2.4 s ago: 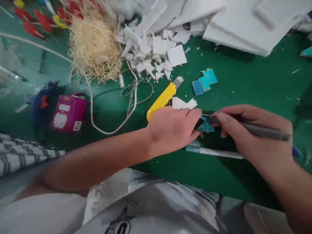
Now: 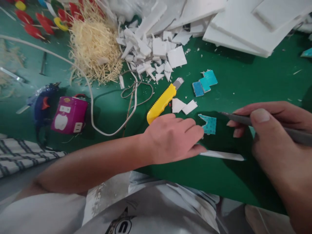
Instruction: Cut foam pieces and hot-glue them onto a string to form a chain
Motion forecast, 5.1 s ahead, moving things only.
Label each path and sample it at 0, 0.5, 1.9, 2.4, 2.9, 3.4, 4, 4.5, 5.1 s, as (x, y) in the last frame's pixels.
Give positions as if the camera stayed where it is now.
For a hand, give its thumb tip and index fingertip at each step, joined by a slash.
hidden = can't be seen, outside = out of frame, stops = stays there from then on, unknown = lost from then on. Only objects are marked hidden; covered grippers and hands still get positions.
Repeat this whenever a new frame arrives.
gray pen: (273, 128) (274, 130) (280, 136) (272, 143) (256, 149) (254, 137) (250, 137) (246, 135) (246, 136)
notched teal and white foam piece: (209, 125) (209, 125) (209, 125) (209, 125) (210, 117) (212, 98) stops
pointed teal and white foam piece: (178, 105) (178, 105) (188, 117) (187, 125) (193, 120) (195, 124) stops
small teal and white foam rectangle: (190, 107) (190, 107) (195, 110) (189, 112) (192, 106) (187, 101) stops
left hand: (205, 143)/(191, 135) (198, 143)/(192, 142) (176, 111)/(181, 111) (182, 129)/(177, 121) (187, 124)/(182, 117) (192, 130)/(189, 116) (192, 129)/(189, 120) stops
right hand: (242, 110)/(236, 113) (240, 111)/(235, 114) (248, 111)/(236, 117) (230, 121)/(222, 126) (213, 136)/(209, 141) (216, 123)/(216, 124) (213, 121)/(214, 129) (214, 117)/(213, 128) (212, 120)/(211, 129)

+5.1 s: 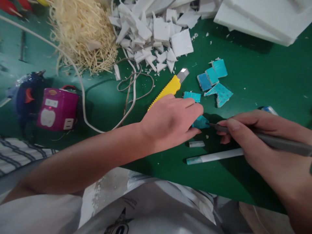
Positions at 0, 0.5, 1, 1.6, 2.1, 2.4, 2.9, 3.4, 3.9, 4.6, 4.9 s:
gray pen: (263, 138) (262, 137) (261, 137) (262, 137) (262, 137) (262, 138) (262, 137) (264, 137) (276, 131) (290, 143) (301, 145)
translucent pen cap: (196, 144) (196, 144) (196, 144) (196, 144) (196, 144) (196, 144) (196, 144) (196, 144) (196, 144) (196, 144) (210, 129)
left hand: (196, 127)/(192, 118) (196, 128)/(192, 118) (196, 128)/(192, 118) (196, 127)/(192, 118) (196, 127)/(192, 119) (196, 127)/(192, 118) (196, 126)/(192, 118) (196, 127)/(192, 119) (196, 124)/(199, 111) (205, 137)/(194, 139) (209, 131)/(203, 126)
right hand: (222, 119)/(219, 129) (222, 119)/(220, 128) (222, 117)/(220, 129) (221, 120)/(221, 128) (220, 120)/(221, 128) (220, 122)/(220, 129) (220, 120)/(221, 127) (221, 119)/(222, 127) (240, 109)/(234, 116) (254, 117)/(243, 123) (270, 123)/(255, 129)

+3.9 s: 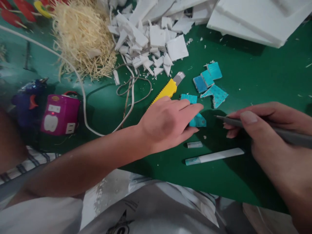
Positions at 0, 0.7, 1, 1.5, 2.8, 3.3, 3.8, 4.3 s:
gray pen: (271, 131) (279, 142) (284, 142) (282, 150) (216, 142) (210, 145) stops
translucent pen cap: (195, 144) (195, 144) (206, 129) (217, 137) hidden (193, 146) stops
notched teal and white foam piece: (217, 95) (217, 95) (217, 95) (217, 95) (217, 95) (217, 95) (215, 103) (215, 109)
pointed teal and white foam piece: (198, 121) (200, 119) (200, 119) (200, 119) (200, 119) (200, 121) (206, 113) (205, 114)
left hand: (193, 125)/(196, 112) (201, 138)/(192, 140) (204, 131)/(199, 127) (214, 139)/(213, 137) (209, 148)/(203, 144) (203, 127)/(185, 122) (195, 113)/(194, 109) (194, 113)/(186, 117)
right hand: (234, 110)/(229, 116) (246, 118)/(237, 123) (260, 123)/(247, 129) (244, 145)/(242, 140) unknown

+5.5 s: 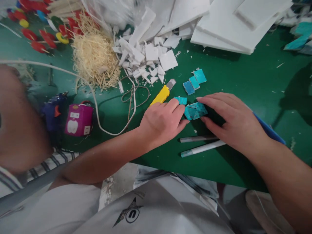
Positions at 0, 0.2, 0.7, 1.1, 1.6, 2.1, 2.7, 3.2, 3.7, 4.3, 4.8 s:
pointed teal and white foam piece: (191, 112) (191, 112) (191, 112) (191, 113) (191, 113) (191, 113) (190, 113) (190, 113) (191, 115) (194, 122) (189, 117)
left hand: (184, 117)/(179, 111) (184, 117)/(180, 112) (185, 116)/(180, 112) (185, 116)/(180, 113) (185, 116)/(180, 113) (184, 117)/(180, 113) (187, 119)/(181, 110) (185, 122)/(176, 115) (193, 126)/(180, 118) (190, 126)/(182, 122) (190, 122)/(179, 115)
right hand: (205, 116)/(193, 102) (204, 116)/(193, 103) (204, 116)/(193, 104) (205, 115)/(193, 104) (205, 114)/(194, 104) (205, 115)/(194, 106) (206, 116)/(194, 106) (211, 112)/(199, 102) (218, 112)/(200, 104) (216, 115)/(195, 106) (206, 118)/(192, 104)

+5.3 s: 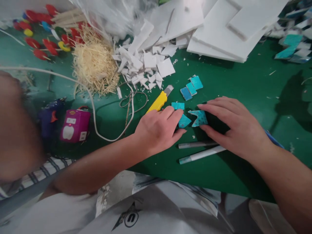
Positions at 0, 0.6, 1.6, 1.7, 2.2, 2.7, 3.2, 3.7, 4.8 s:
notched teal and white foam piece: (200, 118) (189, 128) hidden hidden (181, 134) (184, 131) (180, 127) (180, 119) (174, 126)
pointed teal and white foam piece: (184, 121) (182, 112) (207, 120) (206, 117) (207, 116) (243, 102) (205, 122) (205, 122) (209, 119)
left hand: (181, 127)/(178, 116) (180, 118)/(175, 108) (200, 122)/(195, 118) (195, 117)/(192, 113) (177, 136)/(194, 123) (184, 135)/(189, 121) (182, 132)/(186, 115) (178, 116)/(184, 108) (176, 113)/(180, 98)
right hand: (202, 124)/(195, 109) (199, 128)/(190, 116) (211, 118)/(204, 99) (210, 118)/(203, 103) (207, 121)/(198, 108) (255, 94)/(234, 87) (204, 127)/(199, 112) (207, 127)/(198, 114) (209, 122)/(202, 110)

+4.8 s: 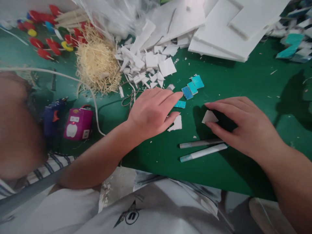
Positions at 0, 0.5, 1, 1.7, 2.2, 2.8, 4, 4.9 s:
pointed teal and white foam piece: (210, 118) (209, 118) (219, 111) (218, 112) (217, 112) (218, 111) (217, 112) (216, 113)
dark blue foam rectangle: (187, 92) (187, 92) (187, 92) (189, 95) (193, 124) hidden hidden (193, 119)
left hand: (177, 112)/(181, 97) (180, 107)/(184, 96) (183, 107)/(185, 92) (188, 98)/(187, 87) (194, 123)/(205, 112) (205, 135)/(204, 133) (208, 130)/(202, 133) (170, 111)/(174, 108)
right hand: (210, 121)/(203, 108) (210, 118)/(202, 108) (218, 116)/(209, 105) (217, 113)/(209, 103) (216, 113)/(210, 103) (215, 112)/(210, 103) (215, 110)/(210, 102) (213, 118)/(206, 105)

